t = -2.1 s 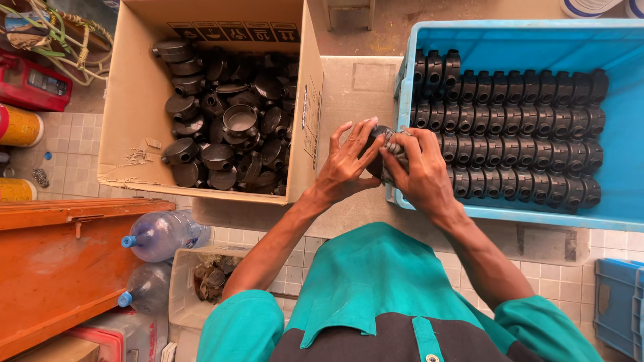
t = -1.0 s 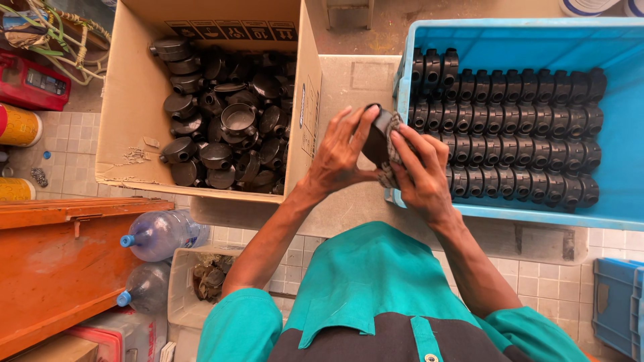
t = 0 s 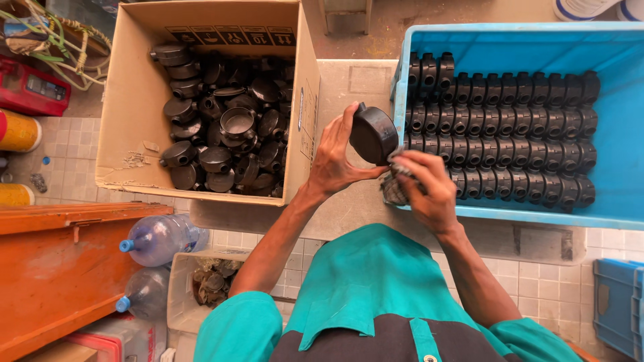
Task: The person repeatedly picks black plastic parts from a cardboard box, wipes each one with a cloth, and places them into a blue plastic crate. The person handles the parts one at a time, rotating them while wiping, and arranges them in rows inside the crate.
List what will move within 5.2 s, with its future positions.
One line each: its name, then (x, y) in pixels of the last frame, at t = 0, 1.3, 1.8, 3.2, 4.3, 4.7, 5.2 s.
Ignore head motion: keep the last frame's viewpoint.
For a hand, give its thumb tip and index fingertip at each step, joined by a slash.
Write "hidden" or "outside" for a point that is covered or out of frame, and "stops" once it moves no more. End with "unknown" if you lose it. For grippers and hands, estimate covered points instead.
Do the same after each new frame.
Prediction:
black round plastic part: (373, 135) (387, 141) (381, 139) (376, 138) (356, 143) (392, 142) (484, 119)
grey checked cloth: (399, 181) (408, 165) (420, 158) (397, 156) (390, 176) (401, 178) (401, 178)
left hand: (389, 167)/(354, 103) (389, 161)/(391, 121) (384, 158)/(378, 117) (380, 160)/(377, 110) (370, 163)/(353, 119) (394, 176)/(388, 125) (460, 121)/(477, 97)
right hand: (397, 173)/(397, 158) (407, 149)/(414, 143) (443, 122)/(440, 124) (386, 159)/(396, 137) (377, 191)/(383, 156) (397, 166)/(425, 130) (481, 152)/(499, 105)

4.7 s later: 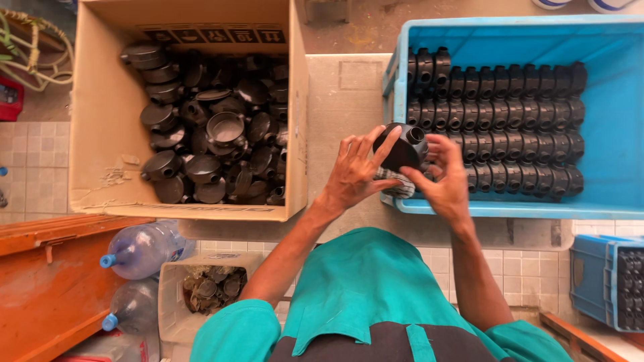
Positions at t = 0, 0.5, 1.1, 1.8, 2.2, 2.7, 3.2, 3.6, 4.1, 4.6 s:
black round plastic part: (401, 149) (488, 122) (463, 76) (462, 66) (472, 67) stops
black round plastic part: (253, 92) (253, 92) (253, 92) (253, 92) (253, 92) (253, 92) (254, 94) (256, 96) (222, 71) (352, 151)
left hand: (402, 183)/(398, 131) (465, 122)/(483, 97) (443, 102)/(454, 71) (442, 97)/(453, 68) (439, 131)/(439, 111) (243, 137)/(237, 122) (254, 106)/(238, 81) (256, 111)/(244, 91) (243, 116)/(213, 65) (359, 175)/(342, 127)
right hand: (403, 171)/(432, 133) (487, 153)/(504, 105) (458, 98)/(478, 63) (446, 92)/(477, 56) (462, 99)/(475, 79) (262, 123)/(263, 118) (258, 114)/(257, 76) (267, 120)/(265, 86) (233, 104)/(237, 54) (363, 171)/(368, 137)

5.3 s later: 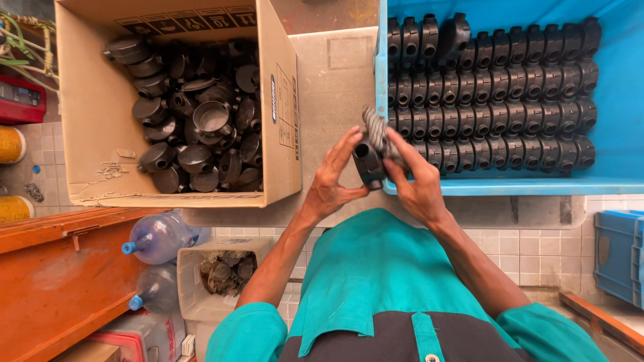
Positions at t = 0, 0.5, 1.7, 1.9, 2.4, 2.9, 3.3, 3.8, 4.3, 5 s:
grey checked cloth: (380, 136) (375, 149) (390, 150) (390, 182) (374, 140) (373, 124) (373, 137) (385, 151) (380, 144) (385, 144)
black round plastic part: (367, 164) (363, 164) (360, 140) (368, 158) (349, 141) (352, 139) (350, 135) (362, 144) (353, 139) (348, 136)
left hand: (377, 185)/(361, 136) (372, 184)/(351, 135) (370, 159)/(352, 122) (371, 180)/(352, 129) (368, 161)/(350, 121) (370, 157)/(355, 120) (365, 151)/(351, 112) (365, 172)/(357, 122) (369, 164)/(357, 126) (358, 155)/(358, 119)
right hand: (385, 159)/(386, 133) (378, 172)/(376, 154) (366, 162)/(387, 125) (385, 155)/(378, 132) (360, 175)/(359, 150) (373, 134)/(377, 110) (370, 145)/(374, 123) (357, 163)/(381, 128) (372, 170)/(365, 162) (374, 148)/(382, 133)

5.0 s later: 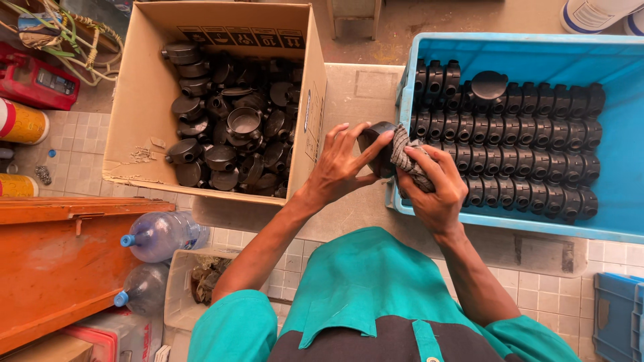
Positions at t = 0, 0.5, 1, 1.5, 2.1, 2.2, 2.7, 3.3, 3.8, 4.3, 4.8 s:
grey checked cloth: (411, 161) (404, 165) (406, 166) (415, 175) (415, 151) (390, 156) (394, 164) (429, 185) (404, 195) (403, 153) (395, 176)
black round plastic part: (378, 149) (377, 146) (377, 151) (390, 151) (383, 142) (375, 134) (374, 138) (370, 135) (382, 155) (376, 138) (380, 141)
left hand: (381, 171)/(390, 135) (378, 162)/(383, 135) (377, 171)/(374, 130) (383, 168)/(389, 129) (384, 162)/(393, 131) (378, 159)/(384, 122) (377, 164)/(383, 130) (372, 153)/(375, 124) (381, 169)/(396, 145) (383, 155)/(374, 117) (388, 159)/(375, 125)
right hand: (400, 163)/(410, 150) (389, 167)/(408, 147) (406, 161)/(410, 145) (394, 169)/(417, 140) (420, 148)/(416, 124) (397, 178)/(387, 150) (383, 170)/(381, 166) (429, 171)/(442, 151) (390, 177)/(399, 151) (392, 184)/(390, 161) (383, 170)/(406, 141)

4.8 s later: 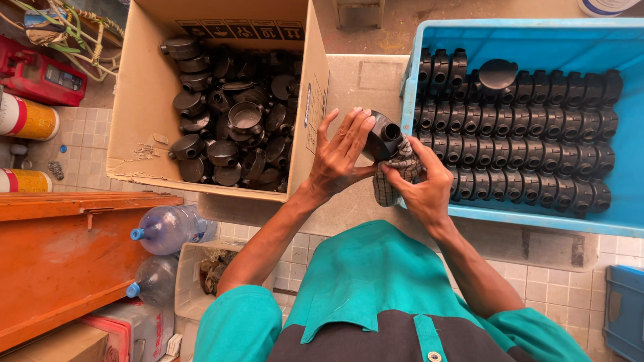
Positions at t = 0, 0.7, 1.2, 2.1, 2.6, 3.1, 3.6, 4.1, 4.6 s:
black round plastic part: (497, 74) (497, 74) (497, 74) (497, 74) (497, 74) (497, 74) (497, 74) (497, 77) (470, 86)
grey checked cloth: (396, 171) (418, 155) (425, 162) (396, 171) (408, 182) stops
black round plastic part: (380, 136) (371, 128) (359, 127) (357, 150) (413, 150) (530, 109) (569, 87) (545, 97) (535, 89)
left hand: (388, 153)/(374, 119) (382, 161)/(362, 105) (374, 156)/(343, 104) (374, 179)/(352, 132) (417, 179)/(408, 133) (507, 146)/(525, 90) (525, 118)/(539, 87) (502, 104)/(540, 78) (479, 103)/(497, 88)
right hand: (384, 165)/(408, 135) (415, 162)/(431, 135) (418, 162)/(432, 138) (406, 174)/(403, 160) (431, 177)/(438, 154) (516, 137)/(539, 115) (539, 123)/(573, 78) (522, 125)/(548, 87) (515, 118)/(534, 82)

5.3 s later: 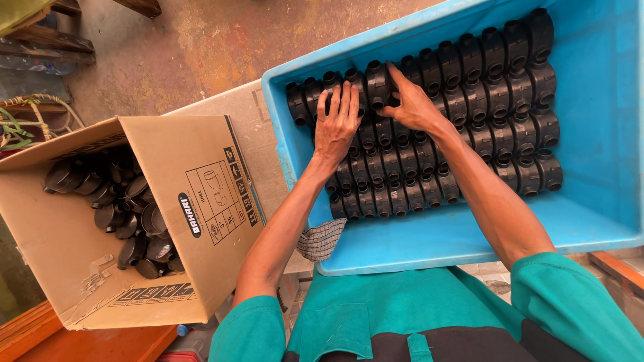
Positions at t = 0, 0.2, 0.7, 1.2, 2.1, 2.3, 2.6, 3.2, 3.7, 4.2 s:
black round plastic part: (378, 86) (379, 83) (381, 85) (380, 83) (365, 89) stops
black round plastic part: (63, 176) (63, 176) (63, 176) (63, 176) (63, 176) (63, 176) (63, 176) (63, 176) (62, 183) (94, 255)
left hand: (359, 112)/(354, 87) (359, 109)/(351, 81) (363, 107)/(354, 79) (361, 109)/(351, 79) (344, 167)/(326, 145) (281, 246)/(263, 237) (141, 276)/(126, 269) (82, 189)/(40, 189) (83, 192)/(39, 191) (106, 277)/(49, 277)
right hand: (376, 112)/(387, 60) (374, 109)/(389, 56) (379, 111)/(390, 59) (374, 113)/(393, 55) (366, 145)/(372, 105) (318, 197)/(319, 190) (195, 258)/(194, 249) (40, 213)/(62, 174) (56, 191)/(81, 157) (127, 246)/(131, 223)

